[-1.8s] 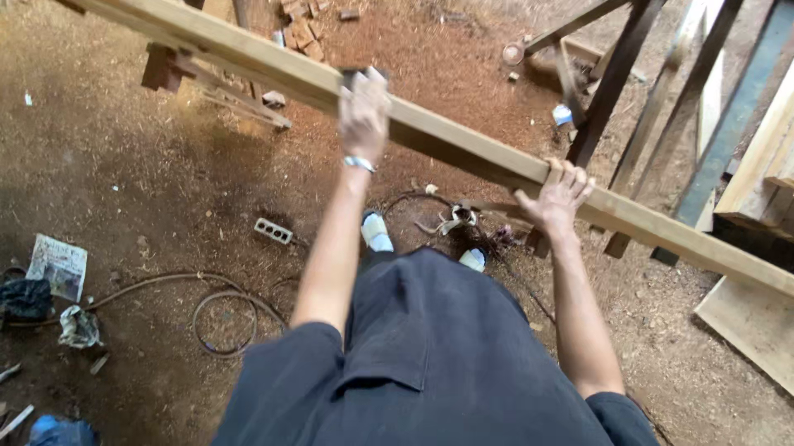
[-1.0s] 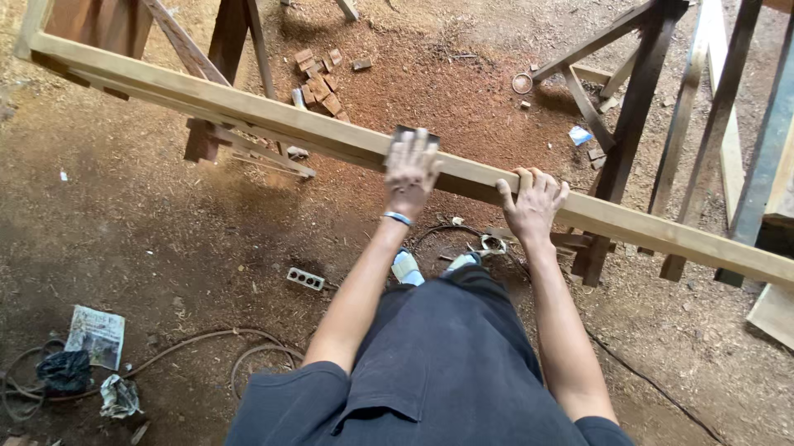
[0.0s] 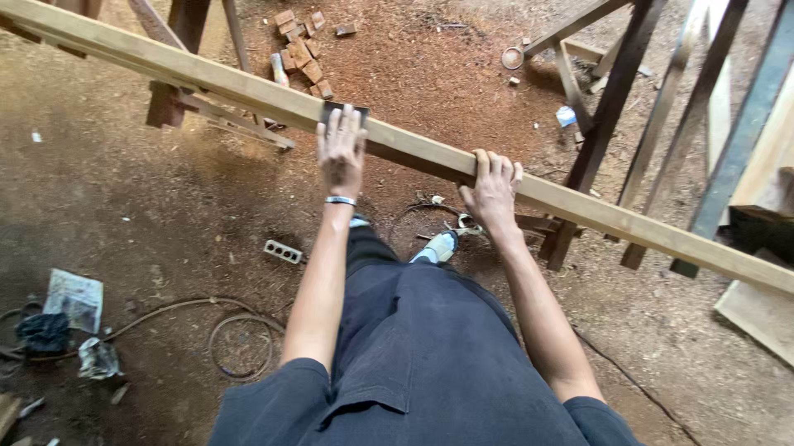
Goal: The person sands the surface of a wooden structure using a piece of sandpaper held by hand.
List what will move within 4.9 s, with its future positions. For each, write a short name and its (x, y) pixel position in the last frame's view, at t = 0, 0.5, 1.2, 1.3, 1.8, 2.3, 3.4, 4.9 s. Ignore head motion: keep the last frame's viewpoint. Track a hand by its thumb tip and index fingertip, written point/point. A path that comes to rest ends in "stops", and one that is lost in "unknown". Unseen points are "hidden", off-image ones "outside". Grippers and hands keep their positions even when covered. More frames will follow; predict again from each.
dark piece of sandpaper: (344, 116) (321, 110) (296, 95) (337, 100) (306, 90) (340, 103) (353, 97) (270, 80)
left hand: (364, 130)/(358, 109) (341, 127)/(343, 106) (315, 103)/(313, 82) (357, 107)/(359, 101) (318, 91)/(320, 86) (359, 125)/(356, 120) (367, 113)/(374, 116) (287, 99)/(287, 78)
right hand: (461, 190)/(480, 151) (461, 180)/(481, 153) (458, 179)/(481, 149) (458, 187)/(482, 153) (462, 190)/(480, 148) (457, 188)/(483, 150) (441, 162)/(470, 146) (382, 148)/(412, 127)

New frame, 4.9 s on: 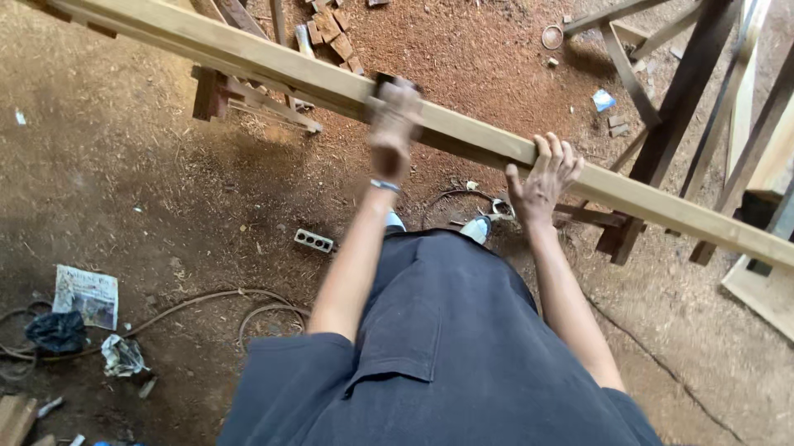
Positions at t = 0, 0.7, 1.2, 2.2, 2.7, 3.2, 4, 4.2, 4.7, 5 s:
dark piece of sandpaper: (397, 89) (465, 116) (313, 41) (486, 111) (267, 46) (239, 37) (276, 56) (366, 99) (375, 74) (231, 32)
left hand: (412, 110)/(418, 88) (483, 147)/(489, 124) (326, 40)/(323, 50) (502, 126)/(498, 116) (297, 53)/(298, 53) (269, 54)/(252, 32) (309, 92)/(310, 71) (373, 131)/(375, 106) (372, 89)/(377, 88) (291, 53)/(291, 34)
right hand: (507, 162)/(538, 139) (506, 161)/(537, 137) (507, 162)/(538, 137) (518, 164)/(542, 139) (517, 155)/(537, 138) (530, 147)/(534, 143) (537, 137)/(533, 145) (536, 138)/(532, 146) (530, 138)/(528, 143) (522, 135)/(522, 140)

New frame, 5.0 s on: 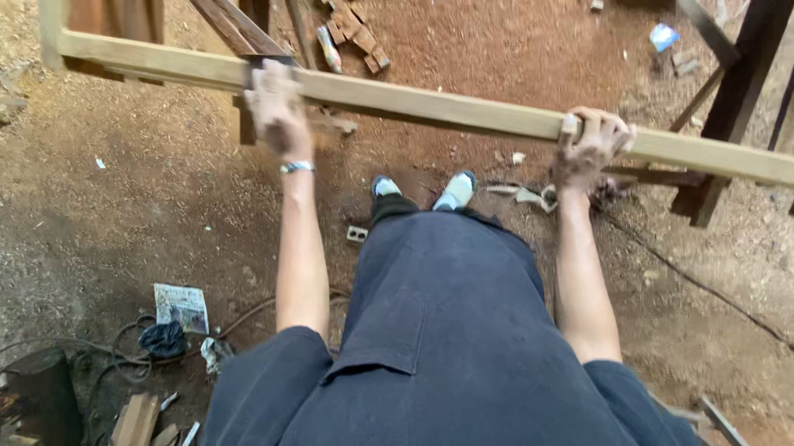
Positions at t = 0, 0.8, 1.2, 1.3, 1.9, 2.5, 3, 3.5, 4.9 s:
dark piece of sandpaper: (267, 69) (470, 113) (484, 123) (581, 109) (519, 128) (443, 114) (421, 101) (361, 67) (179, 43)
left hand: (324, 77)/(321, 57) (434, 147)/(431, 120) (398, 122)/(395, 69) (402, 120)/(393, 71) (393, 126)/(387, 71) (336, 122)/(313, 62) (309, 120)/(294, 61) (305, 104)/(291, 51) (59, 8)/(65, 2)
right hand: (573, 113)/(574, 116) (449, 132)/(473, 86) (487, 131)/(475, 100) (546, 121)/(549, 90) (513, 122)/(537, 102) (433, 107)/(443, 92) (399, 91)/(396, 81) (341, 81)/(339, 46) (168, 60)/(163, 27)

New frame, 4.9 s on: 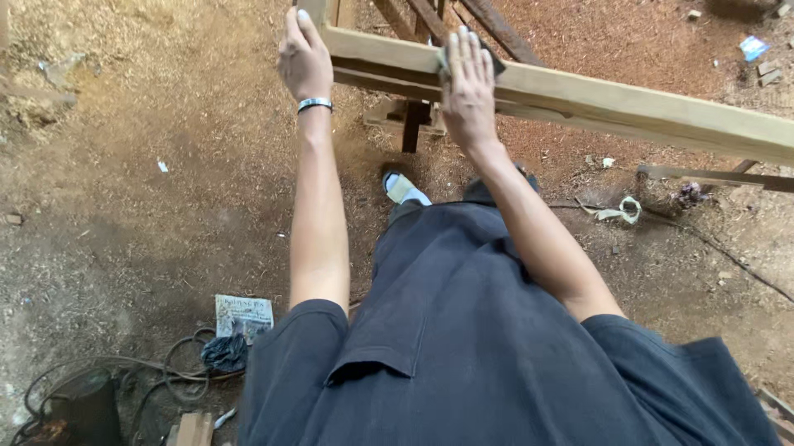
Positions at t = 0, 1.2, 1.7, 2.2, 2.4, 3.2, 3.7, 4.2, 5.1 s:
dark piece of sandpaper: (471, 62) (369, 60) (324, 44) (294, 42) (288, 26) (380, 48) outside outside outside
left hand: (304, 21)/(298, 14) (295, 48)/(295, 39) (303, 79)/(302, 53) (297, 99)/(301, 78) (272, 78)/(282, 75) outside (180, 10)/(183, 3) (181, 12)/(188, 13) (196, 39)/(197, 43)
right hand: (450, 80)/(458, 45) (356, 81)/(349, 39) (301, 59)/(311, 20) (273, 61)/(277, 17) (264, 45)/outside (354, 58)/(370, 22) outside outside outside

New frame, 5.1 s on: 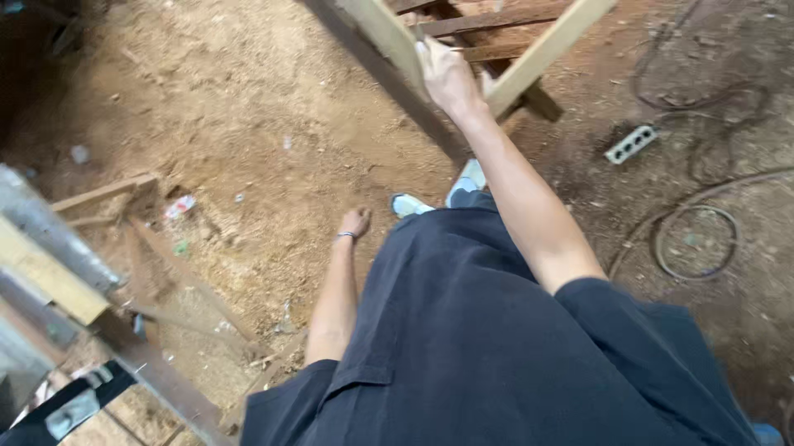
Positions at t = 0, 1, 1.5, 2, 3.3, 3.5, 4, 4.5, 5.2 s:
dark piece of sandpaper: (434, 55) (422, 44) (421, 43) (407, 87) (359, 22) (416, 78) (413, 57) (436, 76) (366, 21)
left hand: (369, 204)/(367, 206) outside outside outside outside (328, 2)/outside outside outside outside
right hand: (419, 44)/(422, 34) (403, 56)/(411, 19) (371, 46)/(418, 20) (387, 98)/(397, 77) (347, 18)/outside (398, 44)/(436, 46) (401, 29)/(435, 22) (425, 58)/(453, 48) (348, 8)/outside

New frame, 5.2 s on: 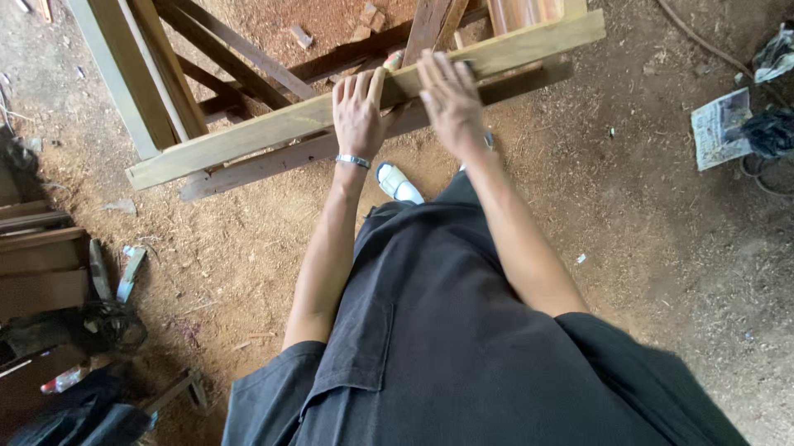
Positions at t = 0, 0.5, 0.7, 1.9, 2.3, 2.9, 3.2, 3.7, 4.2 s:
dark piece of sandpaper: (449, 76) (465, 71) (534, 28) (500, 53) (509, 44) (579, 36) (539, 37) (591, 35) (582, 32)
left hand: (406, 107)/(381, 68) (407, 105)/(384, 65) (407, 103)/(382, 64) (410, 106)/(391, 66) (400, 106)/(384, 66) (393, 97)/(379, 68) (390, 105)/(380, 74) (391, 102)/(386, 70) (383, 103)/(381, 74)
right hand: (430, 86)/(426, 57) (449, 69)/(451, 45) (503, 25)/(507, 27) (539, 26)/(543, 33) (514, 42)/(508, 51) (542, 36)/(536, 31) (530, 43)/(527, 38) (562, 40)/(554, 32) (562, 47)/(531, 45)

